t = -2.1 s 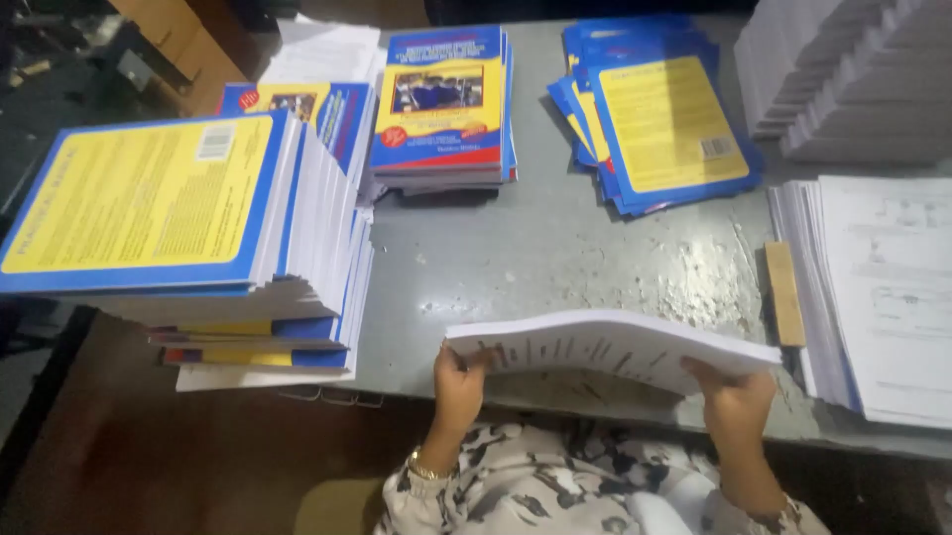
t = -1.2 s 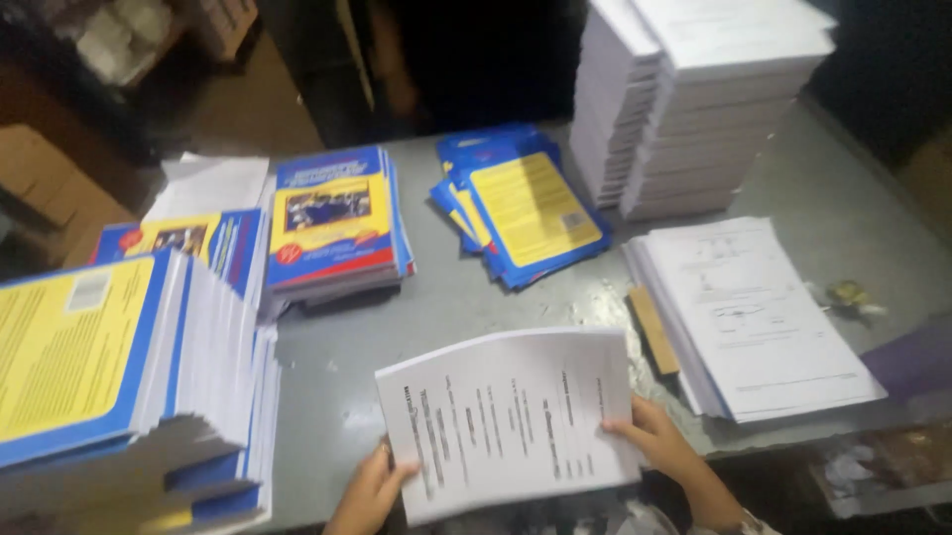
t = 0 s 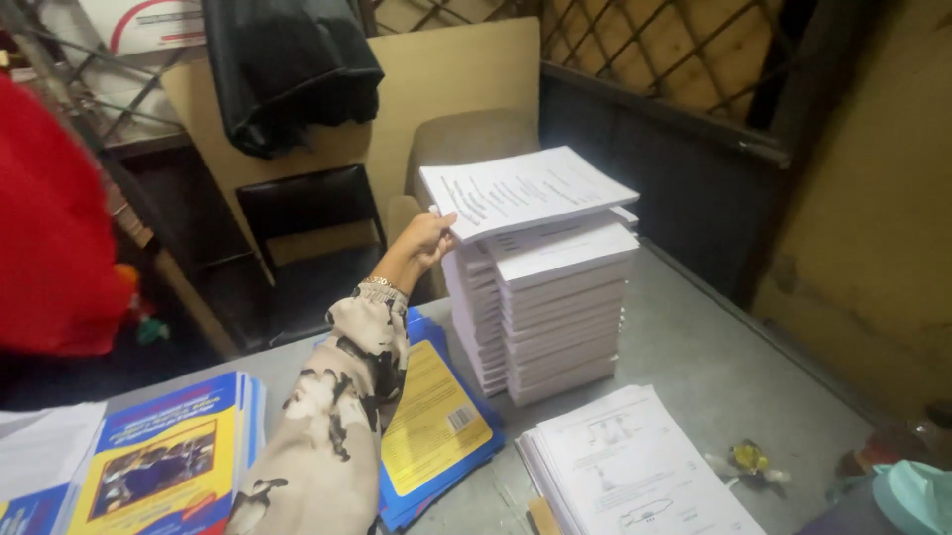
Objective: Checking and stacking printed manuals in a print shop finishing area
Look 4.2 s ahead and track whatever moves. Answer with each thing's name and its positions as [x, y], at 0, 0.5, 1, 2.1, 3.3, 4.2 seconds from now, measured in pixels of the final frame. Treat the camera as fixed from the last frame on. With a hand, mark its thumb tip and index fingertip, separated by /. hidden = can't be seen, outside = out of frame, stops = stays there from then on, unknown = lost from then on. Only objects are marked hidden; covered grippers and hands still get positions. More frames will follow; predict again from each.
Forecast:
blue front cover with photo: [156, 461] [156, 461] [156, 461] [146, 480] outside outside
left hand: [464, 205]/[462, 210] [473, 212]/[469, 219] [463, 216]/[459, 226] outside outside outside

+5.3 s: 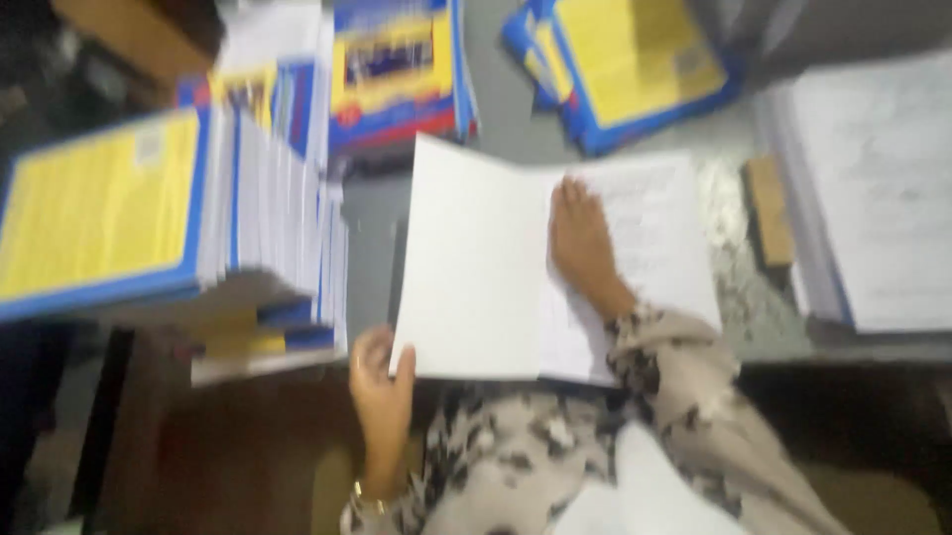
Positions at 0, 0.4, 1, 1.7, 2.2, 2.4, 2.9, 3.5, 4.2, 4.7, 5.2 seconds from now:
white printed page block: [632, 260] [617, 270] [554, 308] [580, 260] [589, 280] [592, 285] [618, 304] [588, 358] [610, 292] [605, 282] [562, 322]
blue front cover with photo: [469, 260] [429, 282] [609, 70] [624, 42] stops
left hand: [411, 346]/[393, 334] [365, 357]/[341, 338] [607, 273]/[620, 237] [514, 298]/[495, 255] [521, 326]/[504, 282] [523, 310]/[503, 273] [555, 258]/[540, 205] [497, 387]/[496, 371] [494, 307]/[458, 270] [485, 298]/[471, 275] [470, 230]/[482, 224]
right hand: [557, 217]/[557, 184] [549, 218]/[553, 185] [540, 215]/[573, 170] [669, 173]/[698, 139] [609, 325]/[649, 274] [646, 342]/[680, 303] [660, 388]/[658, 381] [682, 367]/[686, 333] [684, 310]/[729, 239] [689, 294]/[710, 253] [667, 360]/[653, 331]

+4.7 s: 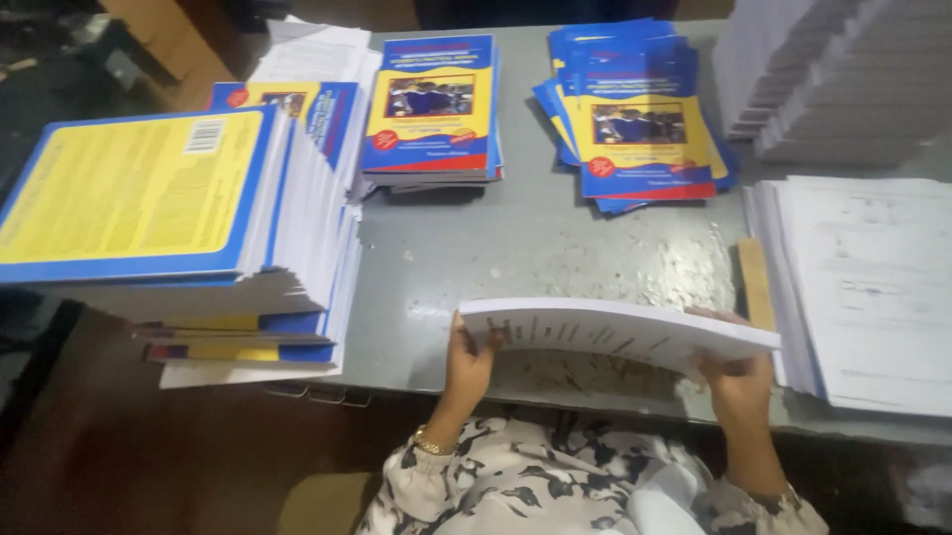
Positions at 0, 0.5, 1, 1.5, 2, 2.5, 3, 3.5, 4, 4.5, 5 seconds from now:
white printed page block: [617, 330] [581, 359] hidden hidden hidden [518, 324] [547, 321] [504, 390] [540, 322] stops
yellow and blue back cover with barcode: hidden [594, 332] [555, 316] [552, 321] [547, 316] [575, 307] [659, 343] [551, 324] [643, 318] [804, 238] [642, 127]
left hand: [500, 331]/[486, 308] [499, 264]/[509, 260] [529, 223]/[546, 205] [511, 251]/[515, 228] [498, 234]/[489, 211] [524, 328]/[534, 323] [562, 366]/[561, 333] [472, 312]/[497, 302] [495, 317]/[482, 306] [495, 325]/[457, 290] [466, 390]/[469, 414]
right hand: [692, 352]/[711, 317] [678, 406]/[667, 378] [559, 406]/[530, 379] [555, 407]/[527, 381] [517, 436]/[526, 380] [561, 410]/[557, 384] [681, 395]/[673, 406] [551, 408]/[562, 409] [690, 358]/[701, 353] [845, 306]/[846, 305] [618, 197]/[606, 179]

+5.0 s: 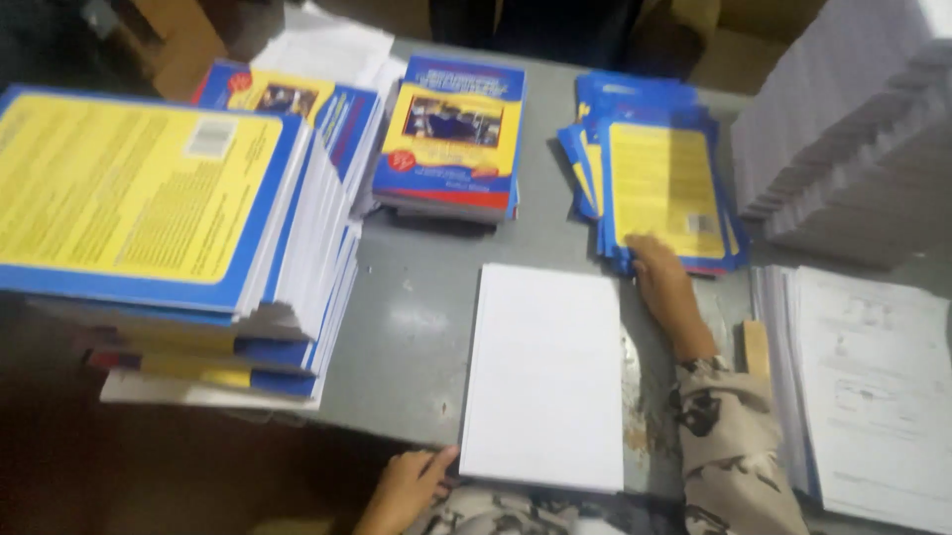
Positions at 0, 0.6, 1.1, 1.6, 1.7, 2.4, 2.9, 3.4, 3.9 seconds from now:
white printed page block: [544, 374] [558, 377] [580, 459] [624, 402] [624, 390] [601, 399] [588, 397] [586, 402] [593, 408]
left hand: [456, 449]/[454, 473] [486, 445]/[516, 445] [420, 392]/[493, 395] [501, 430]/[502, 401] [499, 420]/[498, 392] [499, 402]/[483, 371] [484, 387]/[476, 374] [486, 394]/[482, 379] [471, 394]/[475, 374]
right hand: [637, 261]/[627, 242] [600, 456]/[577, 438] [691, 476]/[680, 458] [698, 470]/[695, 445] [706, 465]/[711, 439] [668, 438]/[686, 417] [679, 432]/[685, 418] [677, 437]/[678, 420] [674, 438]/[672, 423]

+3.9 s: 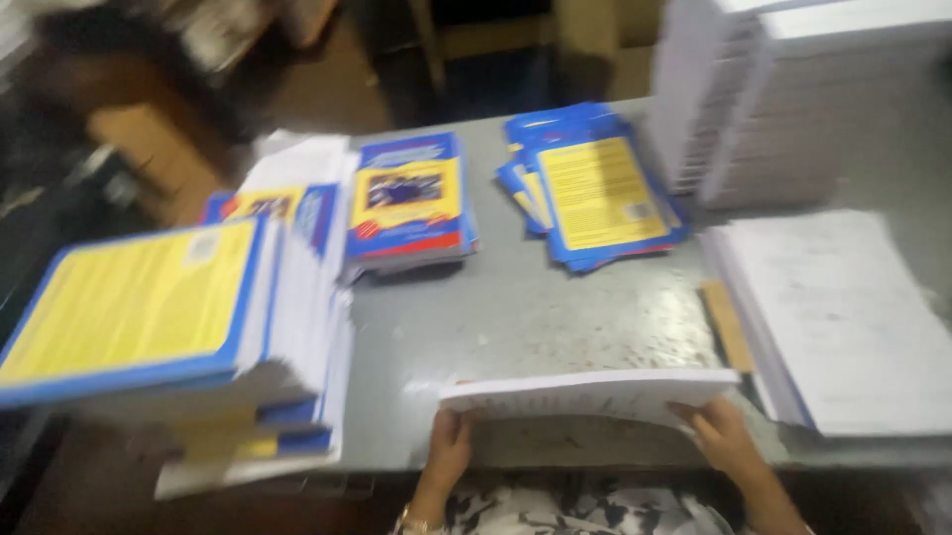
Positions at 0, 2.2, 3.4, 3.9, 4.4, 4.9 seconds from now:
white printed page block: [588, 398] outside outside stops
right hand: [675, 408]/[671, 395] outside/[905, 12] [899, 12]/[878, 39] [591, 402]/[585, 385] [605, 420]/[595, 402] [604, 423]/[597, 401]

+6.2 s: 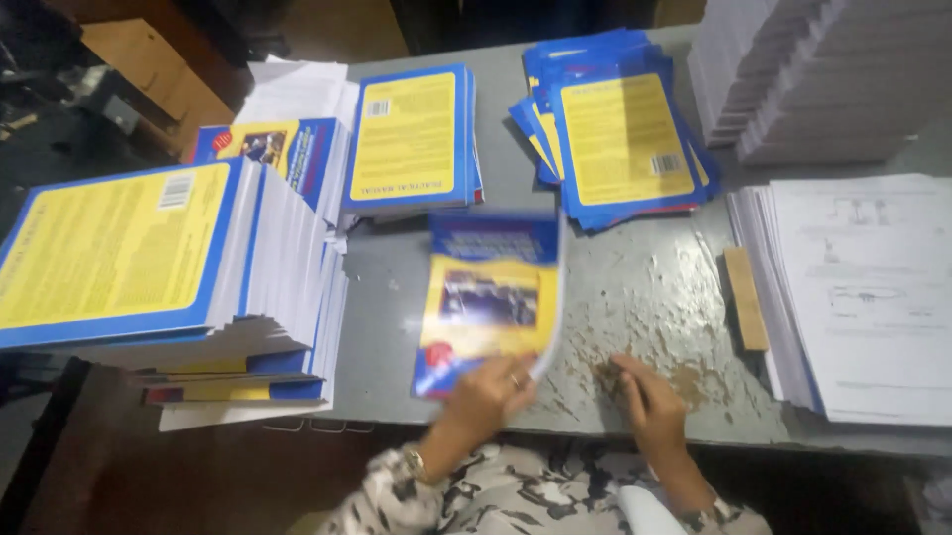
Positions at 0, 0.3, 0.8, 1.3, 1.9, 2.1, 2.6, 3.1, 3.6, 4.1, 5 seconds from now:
yellow and blue back cover with barcode: [625, 138] [625, 138] [611, 132] [611, 127] [613, 134] [589, 119] [564, 388] [597, 374] [558, 350] [564, 377] [553, 352]
blue and yellow manual: [488, 303] [502, 339] [477, 316] stops
bunch of loose blue and yellow covers: [543, 138] [543, 138] [539, 133] [580, 132] [574, 138] [570, 123] [548, 402] [585, 391] [550, 337] [560, 371] [551, 342]
left hand: [533, 376]/[534, 355] [583, 440]/[576, 424] [520, 333]/[536, 328] [482, 273]/[510, 275] [466, 308]/[482, 305] [452, 305]/[477, 306] [439, 355]/[461, 350] [452, 398]/[439, 355] [437, 385]/[411, 342] [451, 384]/[439, 353] [442, 338]/[433, 312]
right hand: [625, 380]/[617, 360] [646, 258]/[638, 228] [603, 206]/[593, 172] [622, 177]/[605, 153] [620, 200]/[595, 170] [633, 179]/[617, 150] [659, 409]/[703, 366] [704, 414]/[713, 397] [659, 378]/[680, 337] [652, 378]/[657, 335] [679, 355]/[668, 350]

